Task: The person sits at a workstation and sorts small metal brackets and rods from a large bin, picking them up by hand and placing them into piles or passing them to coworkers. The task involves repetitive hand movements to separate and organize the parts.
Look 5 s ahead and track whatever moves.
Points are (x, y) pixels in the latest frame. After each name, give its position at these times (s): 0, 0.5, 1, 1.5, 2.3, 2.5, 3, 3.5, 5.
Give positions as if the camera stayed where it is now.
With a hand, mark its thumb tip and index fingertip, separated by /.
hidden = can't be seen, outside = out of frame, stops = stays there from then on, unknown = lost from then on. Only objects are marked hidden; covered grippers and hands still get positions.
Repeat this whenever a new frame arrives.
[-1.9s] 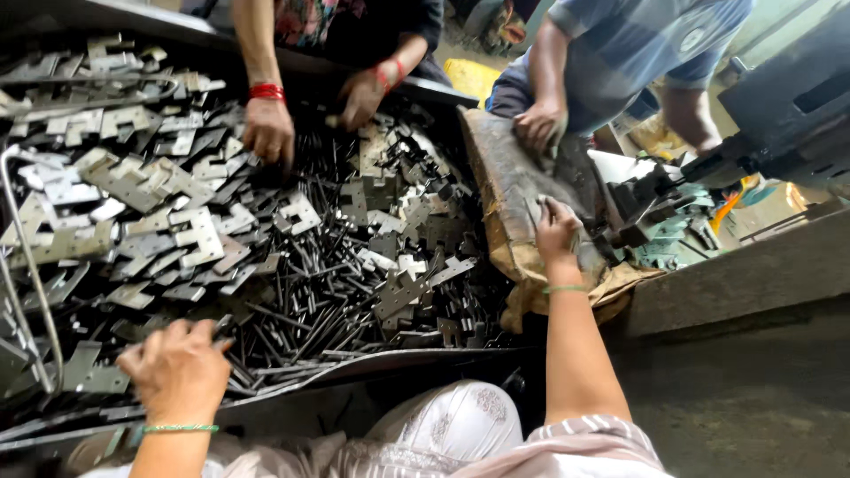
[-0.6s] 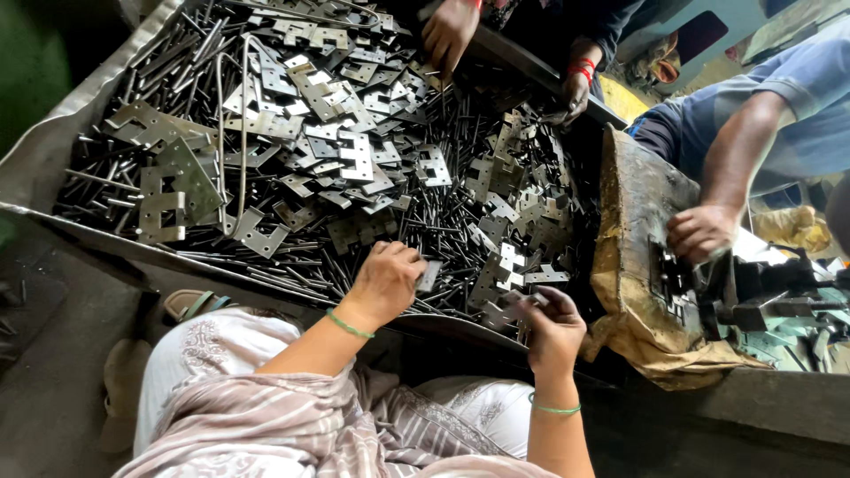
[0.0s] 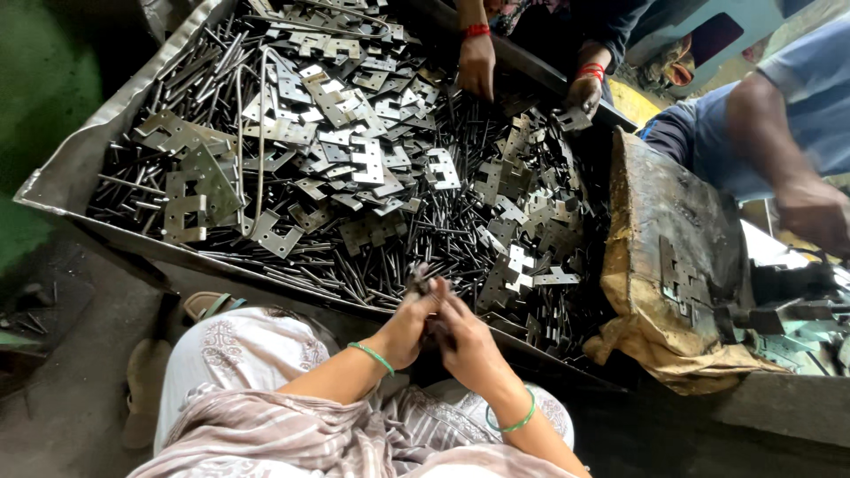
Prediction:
metal hinge leaf: (420, 281) (534, 285) (673, 258) (677, 269) (677, 269) (677, 269) (677, 269) hidden hidden
metal hinge leaf: (436, 319) (534, 296) hidden hidden hidden hidden hidden hidden hidden
metal hinge leaf: hidden hidden (392, 286) (346, 245) (394, 259) (409, 282) (440, 290) (622, 278) hidden
metal hinge leaf: hidden hidden hidden (542, 278) (529, 280) (502, 285) (462, 299) (638, 290) hidden
metal hinge pin: hidden hidden hidden hidden hidden (395, 244) (447, 337) hidden hidden
metal hinge leaf: hidden hidden hidden hidden hidden hidden hidden (366, 247) (383, 287)
left hand: (435, 279)/(433, 270) (369, 259)/(353, 229) (386, 288)/(395, 277) (340, 212)/(356, 187) (410, 271)/(407, 274) (413, 260)/(422, 251) (448, 314)/(431, 268) (355, 278)/(351, 249) (368, 283)/(366, 287)
right hand: (444, 322)/(440, 281) (545, 315)/(547, 289) (638, 274)/(662, 241) (529, 284)/(541, 254) (546, 304)/(551, 289) (503, 303)/(510, 278) (470, 308)/(473, 278) (620, 293)/(645, 275) (528, 307)/(548, 268)

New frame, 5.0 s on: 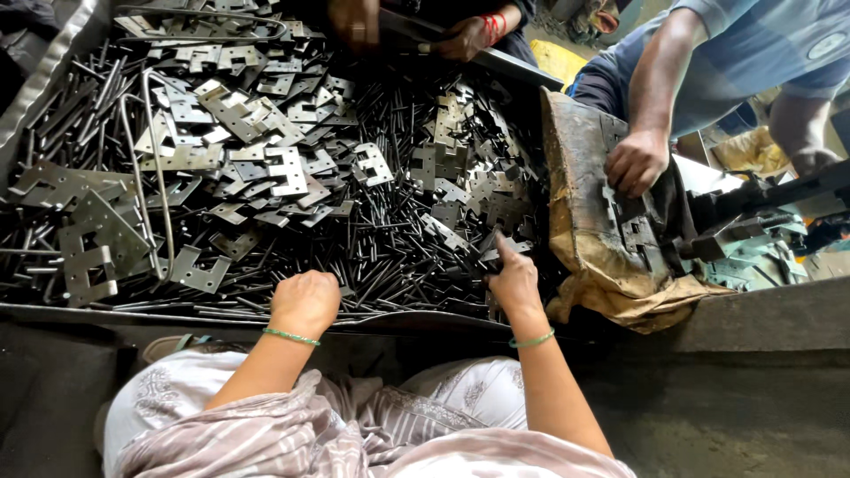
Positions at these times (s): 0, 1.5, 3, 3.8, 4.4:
metal hinge leaf: (340, 291) (469, 258) hidden hidden hidden
metal hinge leaf: hidden hidden (323, 245) (347, 283) (507, 257)
metal hinge leaf: hidden hidden (466, 302) (449, 289) (519, 258)
metal hinge pin: hidden hidden hidden (368, 293) (506, 293)
left hand: (323, 291)/(323, 295) (314, 291)/(281, 249) (334, 258)/(341, 243) (368, 277)/(373, 258) (308, 239)/(307, 217)
right hand: (487, 278)/(499, 237) (489, 278)/(482, 250) (474, 293)/(477, 280) (447, 286)/(456, 239) (524, 270)/(529, 242)

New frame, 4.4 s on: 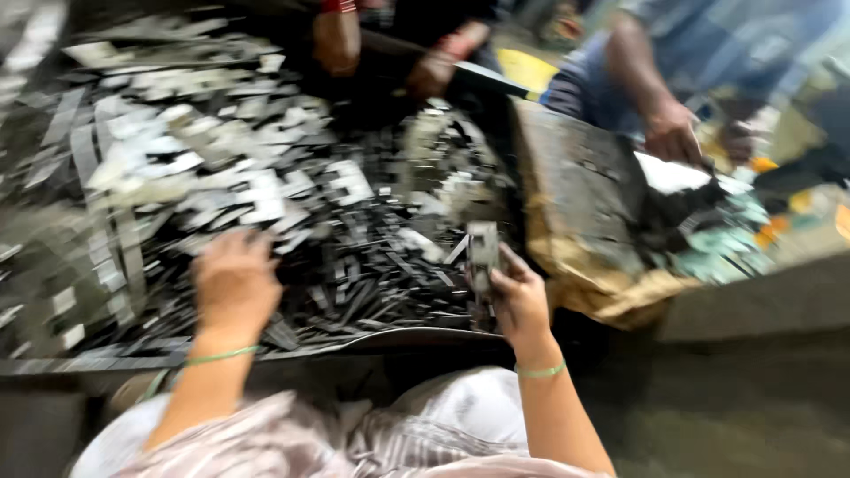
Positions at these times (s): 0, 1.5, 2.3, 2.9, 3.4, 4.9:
metal hinge leaf: hidden (201, 281) (259, 306) (354, 307) (571, 232) hidden
metal hinge leaf: hidden (438, 299) (425, 285) (366, 315) (581, 237) hidden
metal hinge leaf: hidden (264, 260) (264, 260) (264, 260) (293, 261) (262, 299)
left hand: (272, 265)/(269, 242) (246, 264)/(230, 251) (262, 278)/(270, 272) (384, 327)/(371, 290) (293, 283)/(308, 264) (289, 288)/(283, 282)
right hand: (494, 274)/(497, 246) (437, 299)/(440, 292) (431, 296)/(427, 276) (381, 341)/(371, 293) (572, 243)/(579, 227) (468, 297)/(462, 290)

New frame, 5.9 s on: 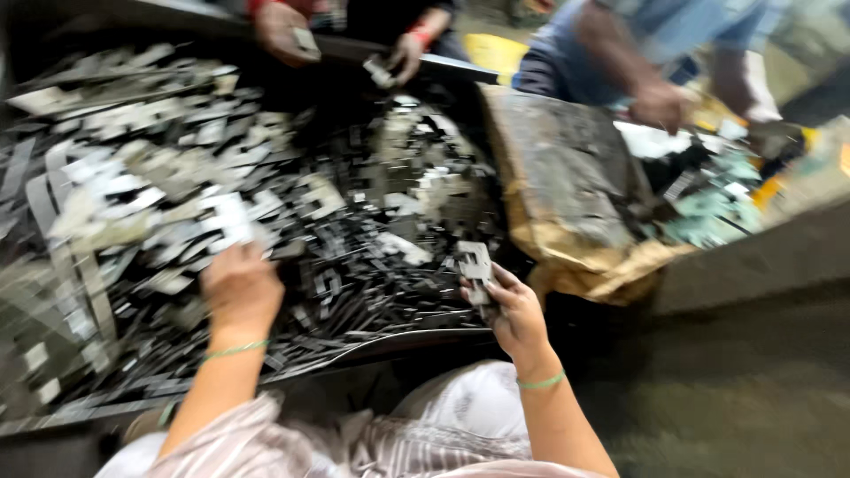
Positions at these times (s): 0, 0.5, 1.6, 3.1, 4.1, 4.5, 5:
metal hinge leaf: (471, 272) (561, 202) (589, 217) hidden hidden hidden hidden
metal hinge leaf: (483, 276) (571, 207) hidden hidden hidden hidden hidden
metal hinge leaf: (228, 220) (301, 314) (328, 336) (318, 298) (387, 290) (593, 199) (570, 208)
metal hinge leaf: hidden hidden hidden (450, 260) (397, 301) (601, 204) (588, 210)
metal hinge leaf: hidden hidden (275, 319) (275, 319) (275, 319) (286, 312) (305, 317)
left hand: (265, 262)/(258, 248) (307, 318)/(296, 310) (335, 334)/(327, 330) (327, 306)/(331, 302) (360, 346)/(328, 297) (299, 319)/(275, 293) (271, 332)/(274, 307)
right hand: (491, 282)/(484, 258) (564, 222)/(564, 188) (481, 269)/(487, 258) (458, 271)/(467, 255) (421, 301)/(414, 275) (593, 218)/(602, 184) (434, 258)/(421, 231)

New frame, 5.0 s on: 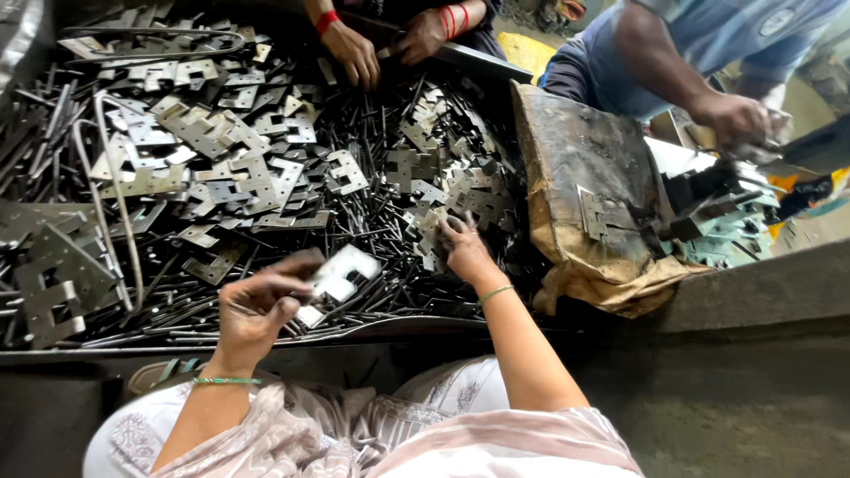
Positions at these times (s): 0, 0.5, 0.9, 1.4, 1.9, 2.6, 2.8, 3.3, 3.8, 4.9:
metal hinge leaf: (336, 284) (342, 289) (333, 267) (348, 273) (576, 212) (586, 207) (589, 206) hidden hidden hidden
metal hinge leaf: hidden (449, 235) (479, 260) (367, 276) (589, 219) (603, 212) (607, 210) hidden hidden hidden
metal hinge leaf: hidden hidden hidden hidden (296, 174) (355, 280) (211, 277) (300, 252) (246, 255) (609, 211)
metal hinge leaf: hidden hidden hidden hidden hidden hidden hidden (462, 247) (420, 286) (619, 216)
left hand: (300, 295)/(305, 272) (341, 300)/(330, 292) (353, 264)/(355, 261) (383, 280)/(373, 263) (304, 225)/(310, 223) (323, 287)/(339, 284) (264, 291)/(243, 222) (292, 257)/(287, 257) (283, 238)/(294, 238) (334, 320)/(292, 283)
right hand: (448, 246)/(438, 219) (465, 241)/(455, 218) (489, 266)/(479, 232) (387, 299)/(376, 268) (569, 236)/(578, 219) (416, 263)/(428, 238) (427, 260)/(432, 238) (469, 241)/(465, 223) (443, 284)/(441, 265) (617, 226)/(628, 198)

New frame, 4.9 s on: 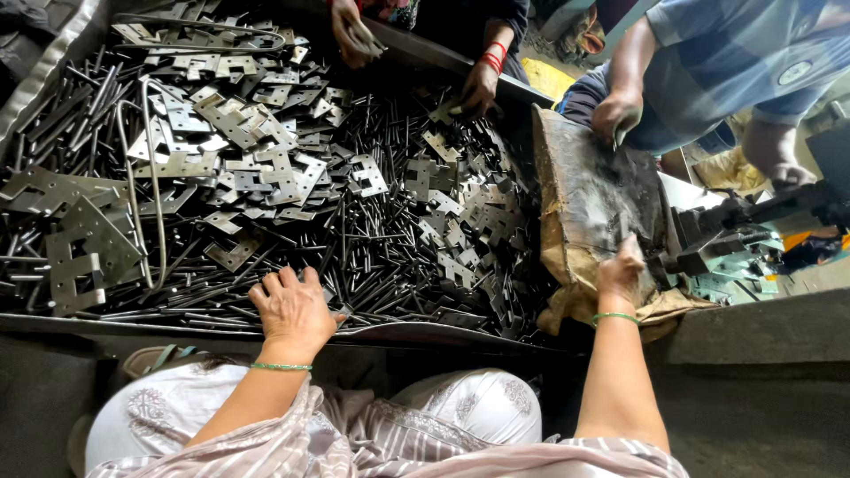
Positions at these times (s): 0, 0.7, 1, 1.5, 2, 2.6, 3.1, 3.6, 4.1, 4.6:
metal hinge leaf: (329, 305) (235, 254) (345, 236) (293, 243) (337, 281) (615, 241) (600, 244) (600, 244) hidden hidden
metal hinge leaf: hidden (460, 274) (487, 285) (484, 302) (360, 321) (626, 245) (618, 246) (618, 246) hidden hidden
metal hinge leaf: hidden hidden hidden hidden hidden hidden (318, 256) (319, 238) (315, 257) (407, 273)
metal hinge leaf: hidden hidden hidden hidden hidden hidden hidden (462, 280) (450, 275) (422, 272)
left hand: (343, 317)/(306, 277) (248, 238)/(262, 218) (354, 244)/(330, 238) (307, 248)/(300, 240) (369, 265)/(383, 266) (305, 220)/(311, 216) (303, 265)/(275, 221) (305, 239)/(307, 230) (336, 244)/(343, 239) (388, 301)/(371, 255)
right hand: (626, 252)/(639, 226) (473, 265)/(469, 257) (503, 267)/(499, 259) (484, 292)/(481, 266) (383, 323)/(373, 279) (611, 259)/(636, 225) (455, 272)/(427, 244) (450, 279)/(454, 258) (461, 288)/(461, 264) (427, 297)/(425, 268)

